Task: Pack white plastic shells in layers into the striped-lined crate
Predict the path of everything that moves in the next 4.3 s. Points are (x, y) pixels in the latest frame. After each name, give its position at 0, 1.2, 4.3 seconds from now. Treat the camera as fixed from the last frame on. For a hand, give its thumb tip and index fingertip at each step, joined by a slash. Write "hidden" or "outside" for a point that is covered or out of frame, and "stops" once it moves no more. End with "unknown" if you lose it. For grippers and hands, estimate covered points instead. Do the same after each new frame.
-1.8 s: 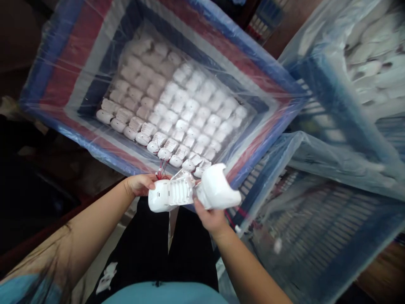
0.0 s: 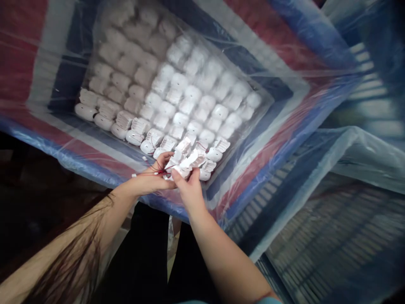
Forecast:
white plastic shell with wires: (192, 164) (205, 141) hidden
right hand: (174, 170)/(185, 162) (200, 147)/(211, 143) (250, 219)/(250, 223)

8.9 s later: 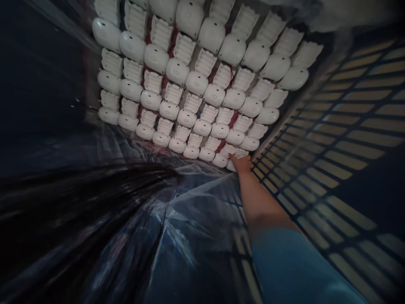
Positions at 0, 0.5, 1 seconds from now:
white plastic shell: (237, 160) (198, 157) hidden
right hand: (230, 154)/(246, 156) (202, 141)/(191, 151) unknown

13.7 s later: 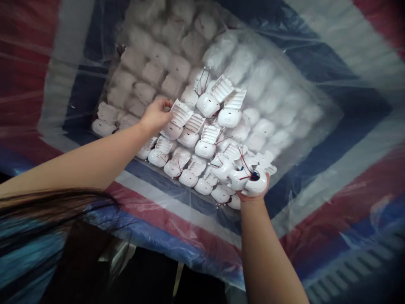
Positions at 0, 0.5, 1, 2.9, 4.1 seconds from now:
white plastic shell with wires: (213, 97) (213, 97) (213, 97) (212, 89) (216, 95)
white plastic shell with wires: (176, 120) (152, 108) (155, 111) stops
bunch of white plastic shells: (249, 168) (253, 181) (242, 168) (285, 149) (279, 145)
left hand: (171, 117)/(175, 109) (149, 102)/(155, 98) (219, 169)/(221, 151) (228, 101)/(208, 71) (226, 129)/(235, 106)

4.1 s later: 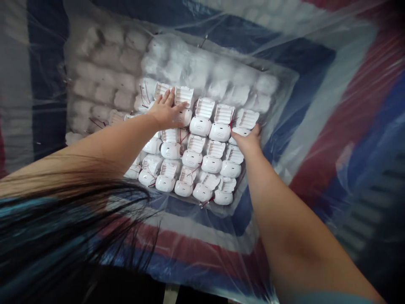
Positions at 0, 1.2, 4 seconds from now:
bunch of white plastic shells: (244, 127) (246, 126) (267, 126)
left hand: (182, 125)/(184, 101) (189, 130)/(180, 107) unknown
right hand: (231, 134)/(256, 125) (237, 131)/(254, 129) (395, 249)/(393, 236)

